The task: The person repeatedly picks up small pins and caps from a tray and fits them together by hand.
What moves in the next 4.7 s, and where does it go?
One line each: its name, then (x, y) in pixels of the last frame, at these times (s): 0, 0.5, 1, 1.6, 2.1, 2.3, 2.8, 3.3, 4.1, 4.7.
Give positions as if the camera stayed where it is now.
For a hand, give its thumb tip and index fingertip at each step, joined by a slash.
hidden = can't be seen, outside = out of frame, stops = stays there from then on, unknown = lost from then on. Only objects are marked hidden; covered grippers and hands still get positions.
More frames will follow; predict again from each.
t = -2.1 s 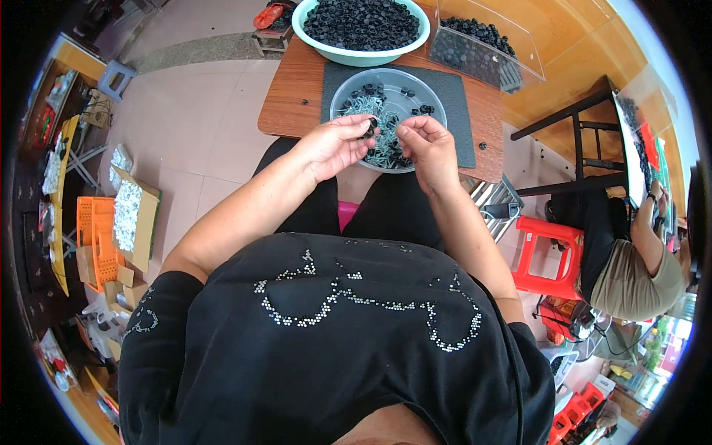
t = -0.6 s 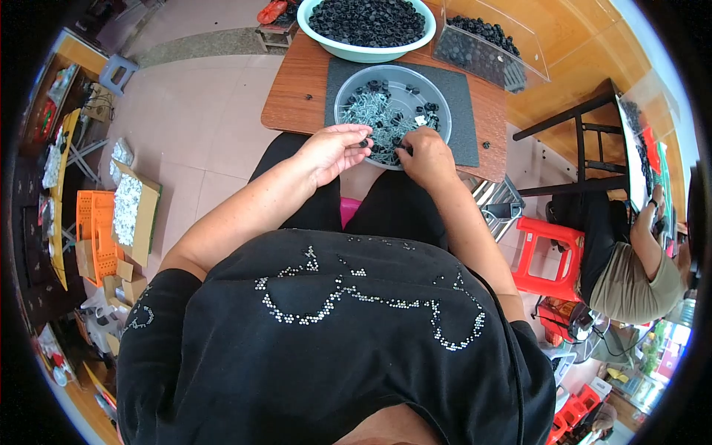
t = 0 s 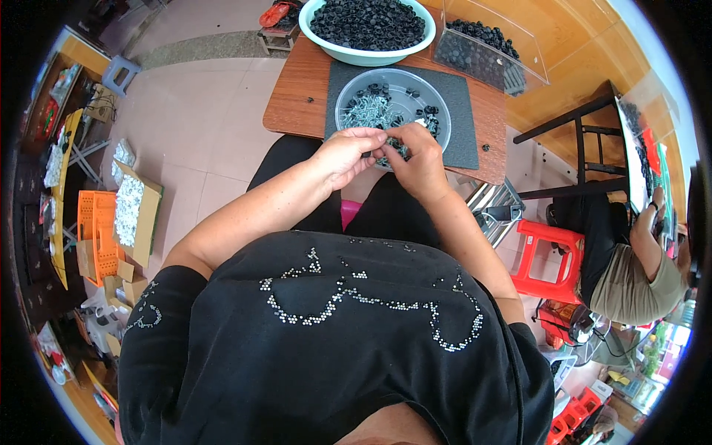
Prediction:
small black plastic cap: (373, 141) (381, 137) (383, 141) (385, 144) (385, 144) (385, 144) (385, 144) (403, 137) (383, 145) (383, 142)
small black plastic cap: hidden hidden hidden hidden hidden hidden (370, 160) (358, 152) (379, 147) (380, 141)
left hand: (384, 133)/(390, 133) (383, 136)/(389, 126) (383, 141)/(394, 131) (386, 144)/(395, 132) (388, 148)/(398, 136) (384, 142)/(396, 131) (381, 140)/(397, 132) (371, 139)/(378, 133) (377, 134)/(392, 131) (377, 132)/(389, 127)

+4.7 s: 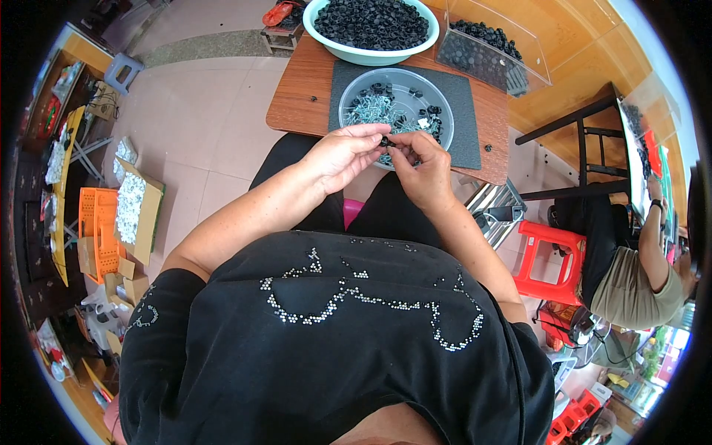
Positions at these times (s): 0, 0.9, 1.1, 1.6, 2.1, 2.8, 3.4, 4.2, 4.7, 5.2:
left hand: (380, 132)/(392, 127) (383, 133)/(398, 129) (382, 132)/(397, 130) (387, 132)/(403, 127) (388, 137)/(404, 134) (385, 132)/(400, 128) (340, 139)/(348, 128) (346, 147)/(356, 138) (351, 143)/(361, 138) (359, 158)/(374, 164)
right hand: (396, 148)/(397, 137) (389, 153)/(392, 137) (392, 152)/(394, 138) (398, 147)/(400, 133) (397, 145)/(400, 136) (397, 143)/(399, 135) (481, 63)/(479, 61) (419, 104)/(421, 100) (396, 119)/(397, 106) (365, 174)/(364, 150)

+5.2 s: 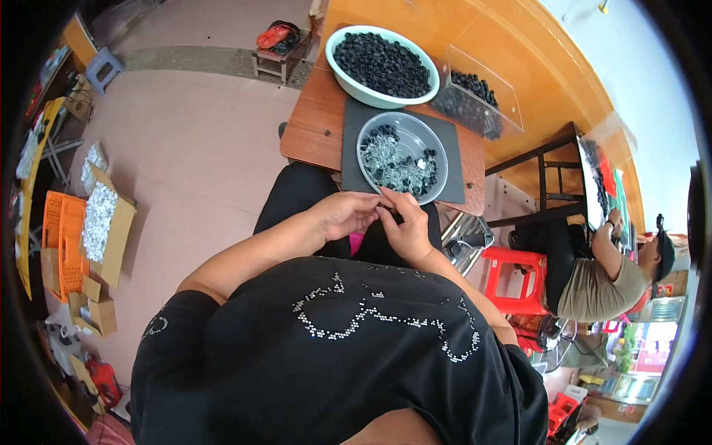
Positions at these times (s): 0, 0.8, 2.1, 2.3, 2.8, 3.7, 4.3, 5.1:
small black plastic cap: hidden hidden hidden hidden hidden (422, 159) (400, 163) (392, 176)
left hand: (379, 194)/(390, 199) (366, 177)/(368, 179) (371, 174)/(380, 174) (373, 177)/(380, 177) (375, 184)/(382, 185) (372, 186)/(379, 191) (368, 180)/(375, 183) (377, 181)/(387, 182)
right hand: (386, 208)/(388, 187) (415, 152)/(413, 148) (391, 183)/(390, 178) (393, 187)/(392, 183) (392, 191)/(391, 188) (421, 163)/(423, 155) (402, 168)/(403, 159) (395, 194)/(395, 186)

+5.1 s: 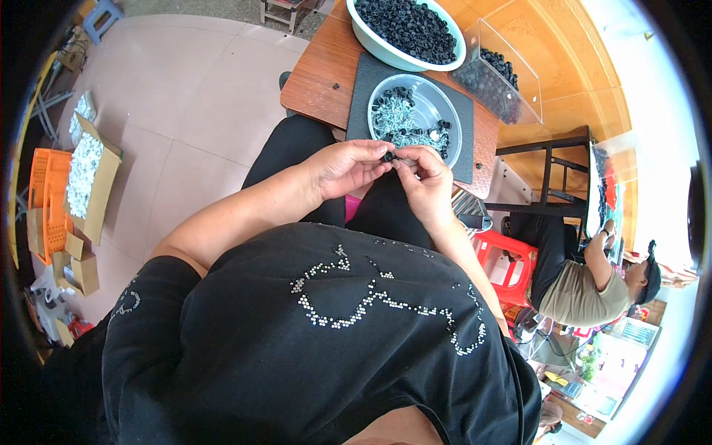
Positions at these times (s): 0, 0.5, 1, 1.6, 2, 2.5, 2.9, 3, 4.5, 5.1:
small black plastic cap: (387, 157) (387, 167) (390, 157) (393, 158) (397, 156) (399, 158) (401, 156) (403, 155) hidden hidden
small black plastic cap: (400, 140) (393, 150) (404, 154) hidden hidden hidden hidden hidden hidden hidden
left hand: (384, 144)/(394, 146) (385, 152)/(397, 154) (387, 149)/(402, 148) (389, 149)/(402, 146) (389, 147)/(395, 145) (391, 147)/(400, 145) (393, 148)/(402, 147) (395, 151)/(404, 147) (373, 148)/(379, 141) (366, 149)/(374, 146)
right hand: (401, 160)/(403, 151) (403, 154)/(402, 144) (406, 158)/(409, 145) (400, 162)/(404, 150) (405, 162)/(407, 150) (408, 162)/(408, 144) (406, 163)/(407, 146) (409, 162)/(409, 146) (496, 88)/(493, 89) (436, 122)/(435, 117)

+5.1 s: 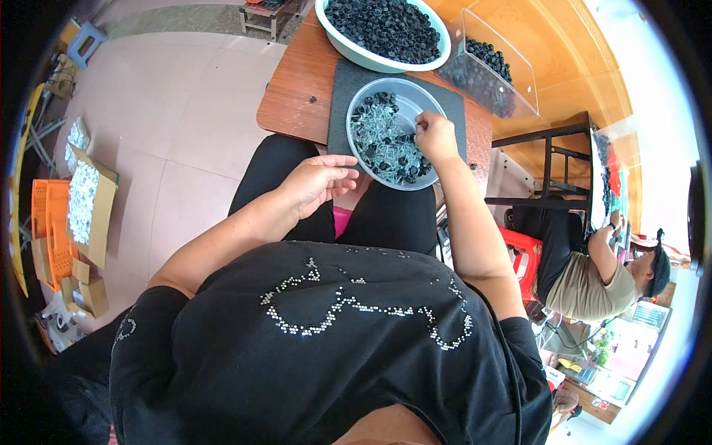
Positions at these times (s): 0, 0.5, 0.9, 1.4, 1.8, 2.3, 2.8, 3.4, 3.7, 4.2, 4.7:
small black plastic cap: hidden hidden hidden hidden hidden hidden (363, 163) (351, 182) (350, 184) (351, 187) (357, 193)
left hand: (348, 165)/(357, 160) (351, 156)/(359, 156) (352, 159)/(356, 156) (357, 163)/(365, 163) (356, 167)/(365, 166) (352, 158)/(360, 153) (354, 157)/(365, 154) (361, 159)/(371, 163) (362, 161)/(374, 164) (362, 163)/(374, 165) (366, 166)/(377, 172)
right hand: (424, 125)/(423, 120) (378, 162)/(373, 152) (397, 140)/(395, 132) (379, 162)/(379, 156) (405, 138)/(403, 135) (411, 121)/(414, 123) (378, 165)/(373, 153) (381, 164)/(381, 160) (381, 167)/(383, 166) (376, 176)/(374, 165) (378, 174)/(372, 158)

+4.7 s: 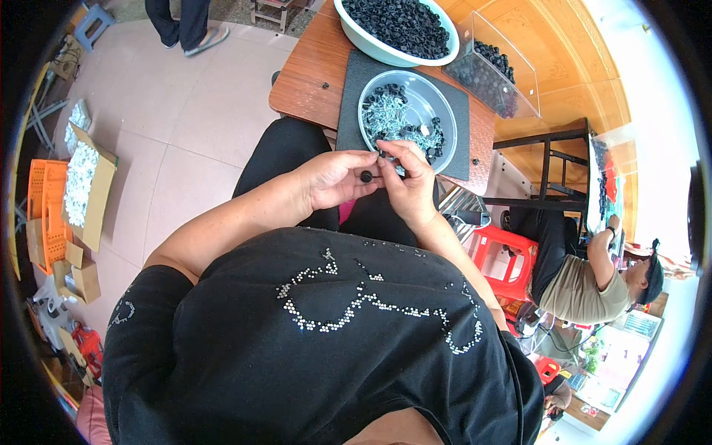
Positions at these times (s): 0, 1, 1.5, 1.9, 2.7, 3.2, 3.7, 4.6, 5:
small black plastic cap: (366, 176) (374, 151) (377, 151) (381, 149) (381, 149) (387, 148) (388, 150) (386, 150) (382, 146)
left hand: (376, 150)/(387, 156) (369, 137)/(378, 140) (371, 137)/(376, 141) (372, 137)/(379, 140) stops
right hand: (387, 158)/(384, 142) (386, 161)/(390, 150) (384, 162)/(390, 154) (388, 160)/(394, 151) (389, 161)/(395, 152) (393, 158)/(398, 149) (395, 159)/(398, 149) (396, 159)/(398, 149) (411, 154)/(414, 142)

